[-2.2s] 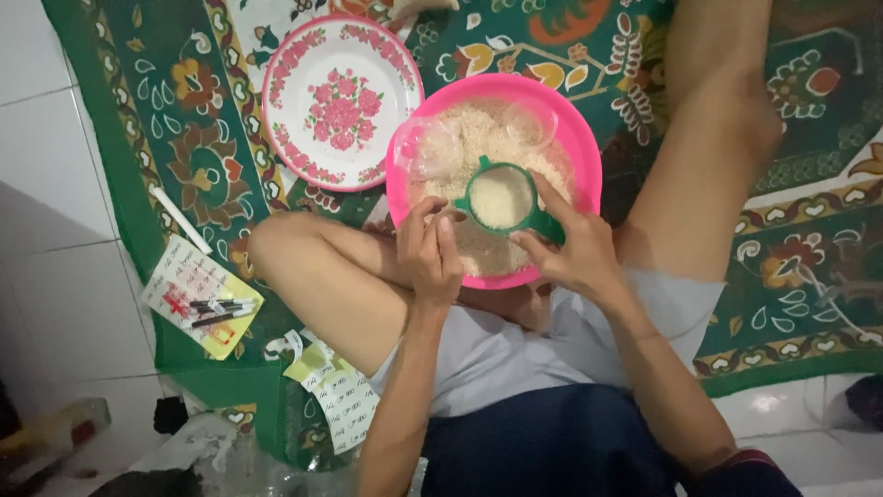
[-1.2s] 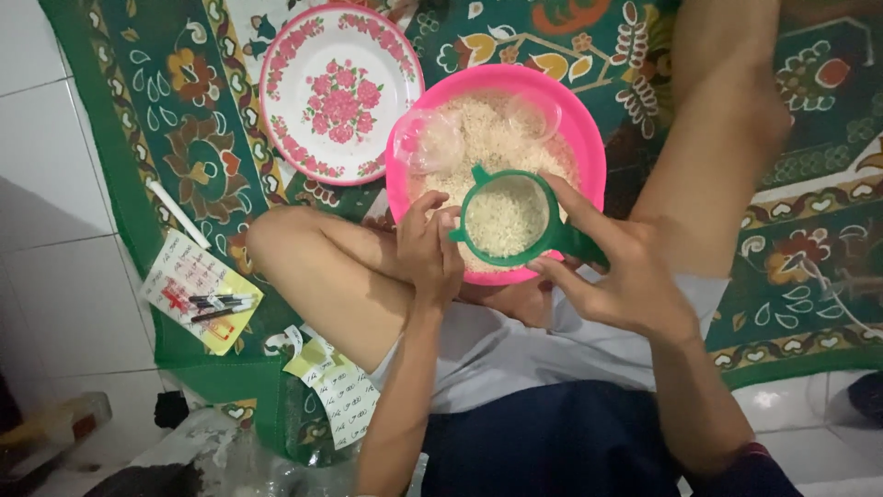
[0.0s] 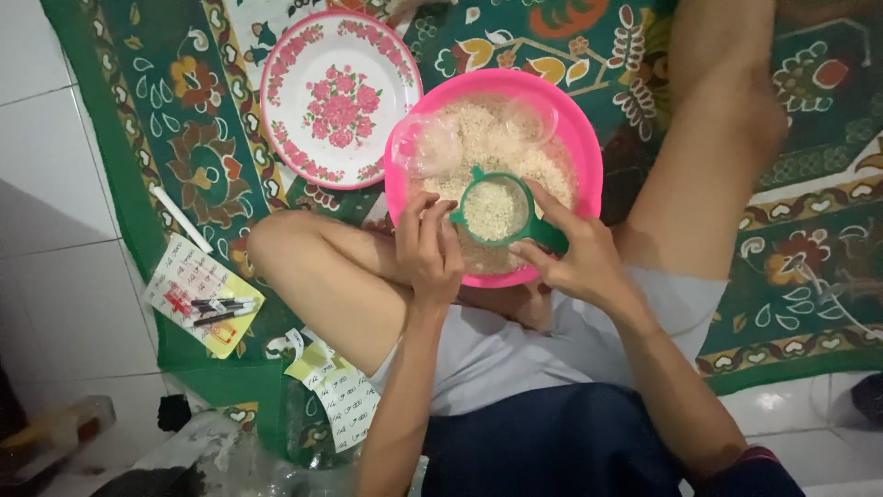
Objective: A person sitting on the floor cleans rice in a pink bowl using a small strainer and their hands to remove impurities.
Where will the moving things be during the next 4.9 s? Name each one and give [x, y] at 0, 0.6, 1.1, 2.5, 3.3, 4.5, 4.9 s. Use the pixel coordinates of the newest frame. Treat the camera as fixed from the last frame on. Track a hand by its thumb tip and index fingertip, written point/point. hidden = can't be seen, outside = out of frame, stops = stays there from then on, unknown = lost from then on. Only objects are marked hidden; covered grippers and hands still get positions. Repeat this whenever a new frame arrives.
small green strainer: [499, 210] [499, 212] [504, 184] [507, 223] [506, 245] stops
left hand: [447, 216]/[458, 205] [449, 216]/[458, 210] [449, 215]/[461, 213] [441, 228]/[462, 215] [463, 221]/[495, 208] [467, 217]/[501, 211] [470, 216]/[501, 208]
right hand: [512, 252]/[523, 183] [515, 253]/[523, 184] [538, 210]/[515, 191] [542, 255]/[535, 197] [542, 276]/[520, 207] [544, 275]/[526, 210] [546, 276]/[529, 210]

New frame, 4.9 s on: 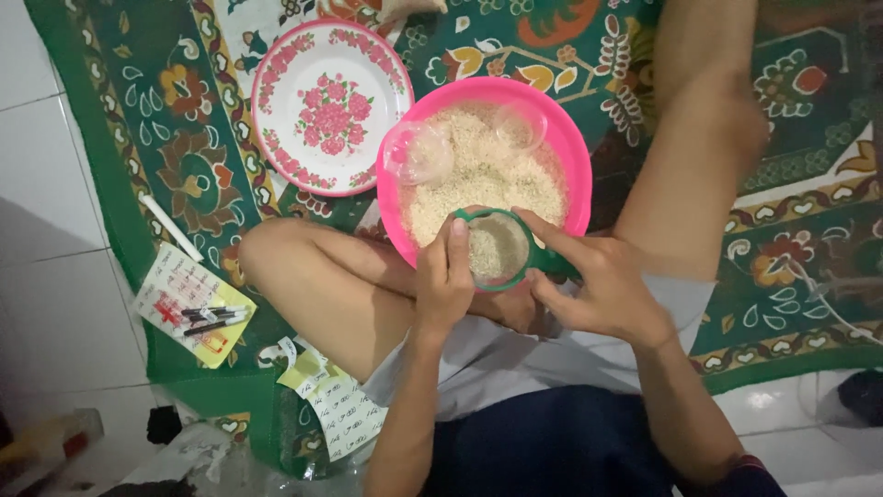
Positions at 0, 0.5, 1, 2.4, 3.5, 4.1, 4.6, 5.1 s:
small green strainer: [499, 250] [504, 250] [504, 250] [494, 193] [512, 203] [532, 244] [591, 128] [586, 130]
small clear plastic cup: [519, 126] [519, 126] [519, 126] [519, 126] [519, 126] [519, 126] [501, 129] [512, 182]
left hand: [459, 221]/[489, 212] [460, 222]/[493, 210] [460, 224]/[497, 211] [448, 212]/[457, 211] [446, 225]/[448, 212] [448, 209]/[448, 202] [526, 184]/[477, 131] [546, 192]/[467, 127]
right hand: [535, 278]/[517, 214] [538, 277]/[519, 211] [539, 278]/[519, 213] [520, 219]/[509, 197] [571, 224]/[535, 150] [602, 263]/[556, 187] [628, 168]/[637, 95] [617, 185]/[635, 122]

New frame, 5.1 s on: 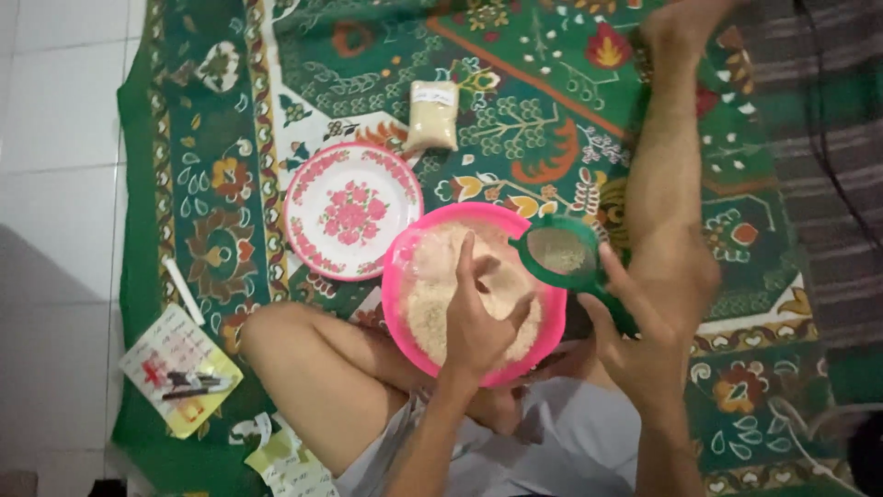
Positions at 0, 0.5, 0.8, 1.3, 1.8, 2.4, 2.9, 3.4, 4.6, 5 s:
small green strainer: [564, 254] [546, 264] [543, 277] [564, 265] [536, 282] [534, 298] [529, 306] [553, 277] [545, 289] [523, 285]
small clear plastic cup: [504, 287] [510, 288] [511, 290] [516, 289] [505, 300] [501, 308] [503, 304] [506, 300] [499, 242] [499, 242]
left hand: [531, 300]/[470, 238] [538, 310]/[456, 245] [536, 315]/[460, 251] [539, 318]/[449, 257] [527, 324]/[438, 273] [525, 332]/[476, 280] [526, 331]/[450, 276] [526, 324]/[437, 268] [496, 332]/[472, 296] [462, 322]/[450, 298]
right hand: [589, 301]/[601, 254] [587, 309]/[587, 285] [583, 322]/[574, 304] [582, 311]/[612, 260] [567, 324]/[576, 299] [576, 338]/[569, 320] [587, 347]/[553, 335] [578, 310]/[593, 286] [553, 323]/[566, 283] [557, 314]/[526, 287]

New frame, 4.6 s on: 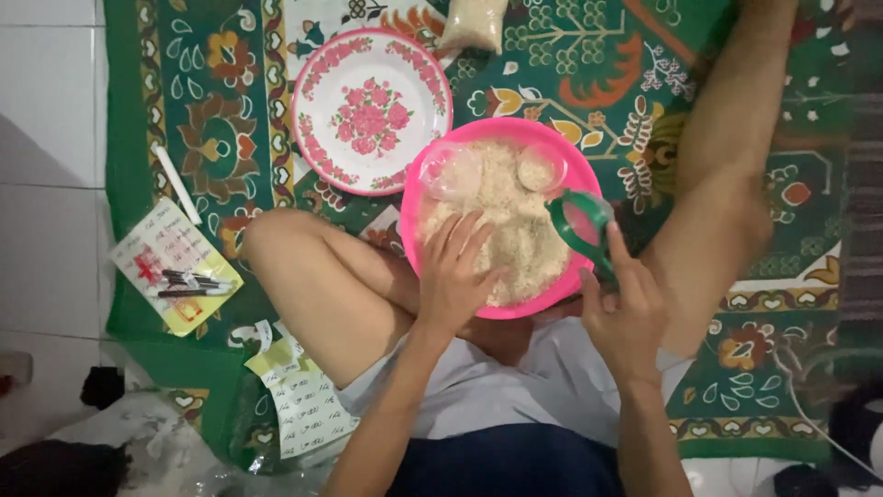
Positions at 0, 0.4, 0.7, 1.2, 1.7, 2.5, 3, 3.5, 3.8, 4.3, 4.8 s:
small green strainer: [585, 228] [559, 220] [522, 226] stops
left hand: [516, 269]/[494, 226] [482, 254]/[472, 226] [390, 240]/[395, 241] [358, 242]/[364, 239] [361, 244]/[368, 243] [341, 260]/[362, 260] [325, 266]/[352, 262] [291, 294]/[339, 258] [281, 295]/[329, 257] [261, 298]/[313, 261] [235, 308]/[278, 274]
right hand: [584, 266]/[611, 223] [589, 256]/[562, 223] [544, 273]/[514, 255] [431, 327]/[411, 303] [431, 316]/[420, 303] [412, 327]/[403, 317] [436, 321]/[408, 311] [419, 318]/[410, 310] [371, 309]/[366, 298] [356, 313]/[333, 307] [343, 310]/[334, 311]

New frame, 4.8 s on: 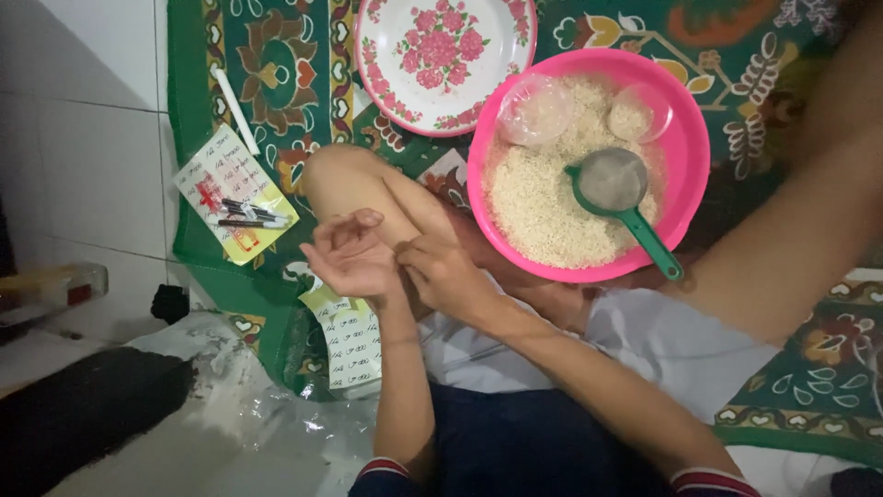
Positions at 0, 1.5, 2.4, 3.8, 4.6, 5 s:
left hand: [300, 252]/[343, 222] [376, 231]/[380, 191] [378, 222]/[373, 221] [419, 259]/[417, 245] [401, 147]/[408, 123] [378, 101]/[390, 62]
right hand: [405, 265]/[397, 265] [417, 99]/[405, 92] [429, 125]/[413, 109] [476, 267]/[466, 259] [450, 87]/[448, 88] [458, 73]/[428, 50]

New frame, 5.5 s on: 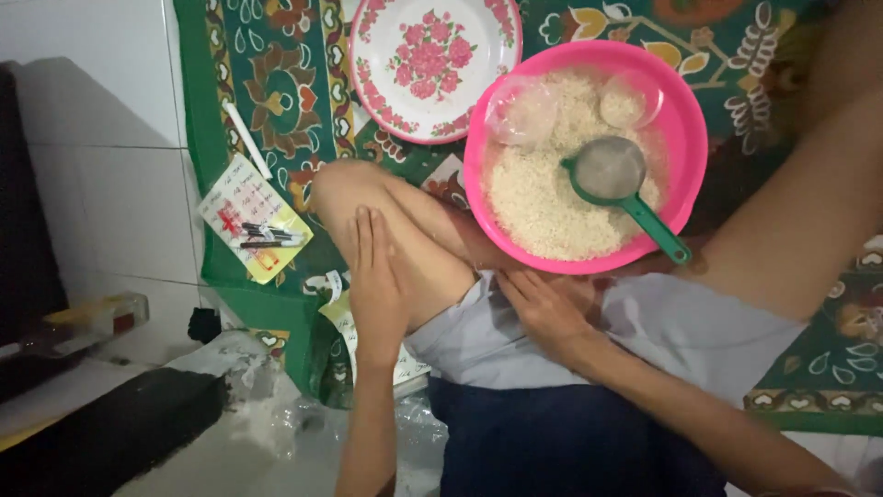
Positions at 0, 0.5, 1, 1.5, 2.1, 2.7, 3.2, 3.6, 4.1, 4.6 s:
left hand: [390, 249]/[379, 209] [409, 239]/[380, 202] [381, 262]/[380, 223] [384, 251]/[383, 222] [376, 229]/[353, 205] [391, 102]/[394, 86] [419, 165]/[415, 161] [402, 146]/[400, 142] [410, 145]/[409, 148] [427, 96]/[429, 92]
right hand: [517, 294]/[492, 275] [515, 289]/[508, 284] [446, 144]/[433, 136] [411, 90]/[403, 83] [418, 247]/[399, 218] [433, 117]/[408, 104] [527, 298]/[498, 279] [538, 289]/[515, 263] [528, 285]/[511, 268] [528, 286]/[512, 275]

